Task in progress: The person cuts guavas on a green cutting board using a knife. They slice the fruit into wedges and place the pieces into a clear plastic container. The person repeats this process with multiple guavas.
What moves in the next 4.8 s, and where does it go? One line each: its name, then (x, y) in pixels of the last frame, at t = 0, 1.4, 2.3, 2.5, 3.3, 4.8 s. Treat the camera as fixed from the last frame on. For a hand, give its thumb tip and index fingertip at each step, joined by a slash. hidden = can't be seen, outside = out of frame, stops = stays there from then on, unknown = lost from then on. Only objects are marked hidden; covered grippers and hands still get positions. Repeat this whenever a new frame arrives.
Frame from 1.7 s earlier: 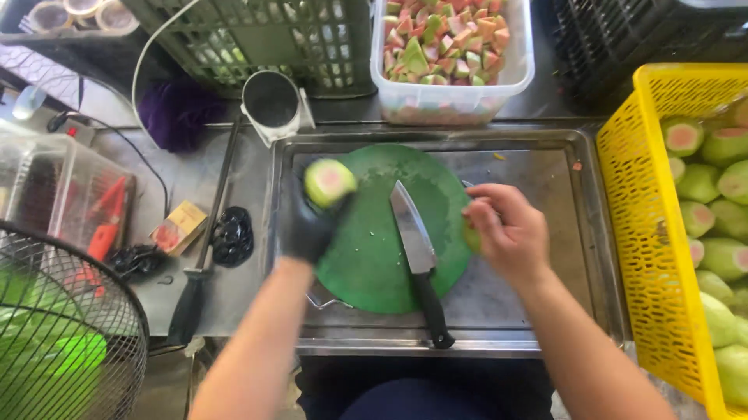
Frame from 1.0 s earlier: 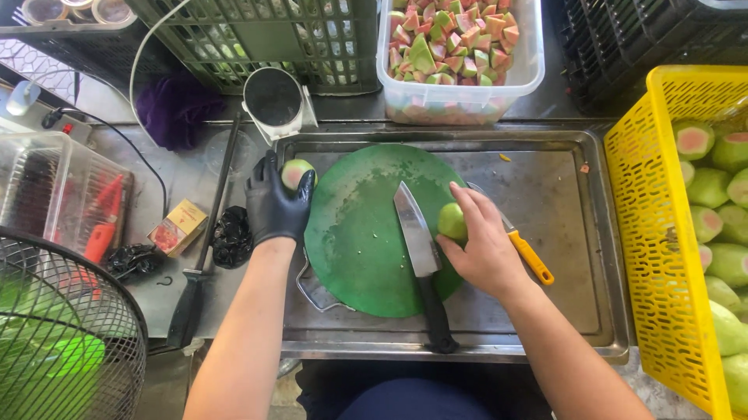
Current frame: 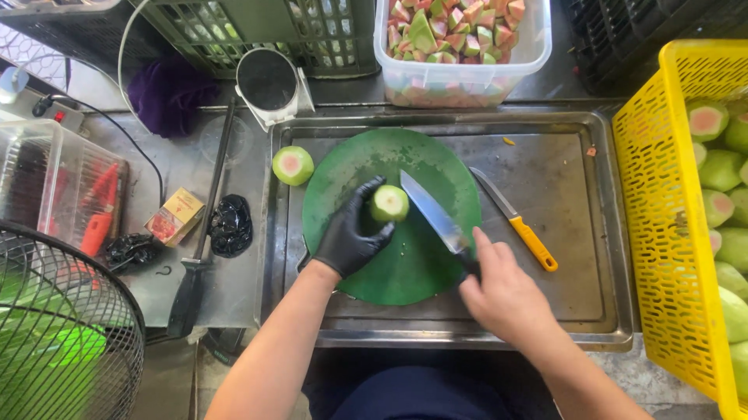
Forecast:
green guava half: hidden hidden hidden hidden (412, 205) (502, 162)
large black-handled knife: (450, 234) (432, 238) (433, 238) (429, 237) (430, 233) (434, 243)
left hand: (392, 227)/(379, 180) (445, 140)/(444, 130) (441, 147)/(439, 141) (439, 147)/(436, 141) (421, 142)/(427, 137) (393, 237)/(377, 202)
right hand: (463, 282)/(475, 231) (445, 272)/(448, 247) (458, 280)/(453, 257) (454, 276)/(450, 255) (454, 253)/(449, 241) (439, 260)/(447, 257)

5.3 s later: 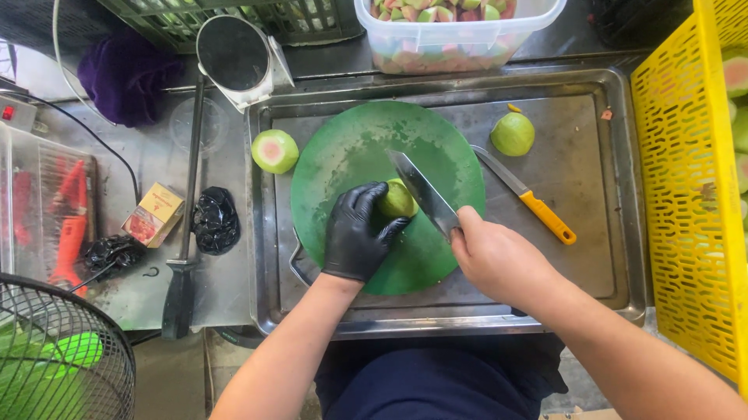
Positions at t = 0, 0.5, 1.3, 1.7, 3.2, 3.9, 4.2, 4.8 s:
large black-handled knife: (445, 220) (423, 201) (422, 200) (424, 204) (411, 221) (408, 220) (397, 240) (401, 231)
left hand: (404, 220)/(383, 188) (402, 218)/(381, 188) (434, 132)/(443, 115) (402, 105)/(408, 86) (430, 125)/(430, 107) (423, 115)/(420, 94) (407, 141)/(405, 122) (414, 138)/(421, 126)
right hand: (451, 234)/(465, 230) (428, 223)/(440, 219) (432, 226)/(441, 222) (428, 228)/(438, 222) (429, 257)/(429, 250) (417, 268)/(417, 223) (413, 288)/(410, 241) (427, 285)/(419, 232)

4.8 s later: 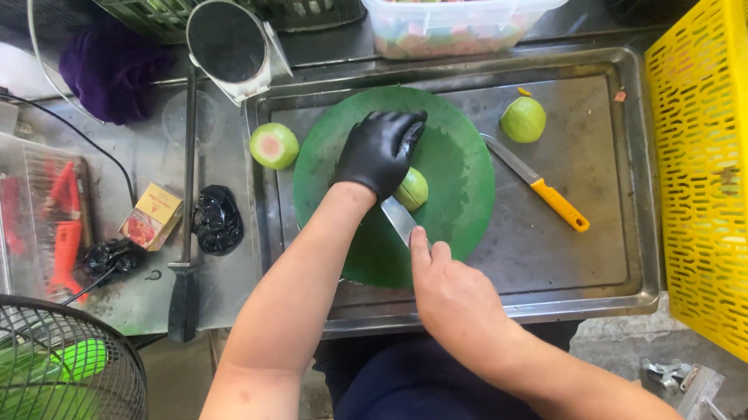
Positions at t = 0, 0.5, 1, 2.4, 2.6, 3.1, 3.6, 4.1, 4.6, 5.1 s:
green guava: (409, 189) (409, 189) (409, 189) (403, 204) (403, 202) (405, 201) (403, 199) (402, 197) (402, 192) (401, 198)
large black-handled knife: (406, 228) (406, 223) (429, 226) (452, 226) (454, 240) (450, 234) (439, 220) (444, 245) (435, 227) (433, 231)
left hand: (416, 129)/(423, 116) (410, 124)/(415, 116) (392, 107)/(400, 88) (399, 232)/(395, 193) (403, 227)/(393, 197) (401, 226)/(394, 199) (399, 227)/(387, 204) stops
right hand: (433, 282)/(424, 229) (439, 275)/(424, 226) (436, 255)/(432, 220) (458, 250)/(460, 228) (464, 265)/(470, 246) (463, 264)/(472, 256) (445, 245)/(458, 242) (455, 275)/(468, 271) (453, 259)/(461, 254) (440, 259)/(454, 259)

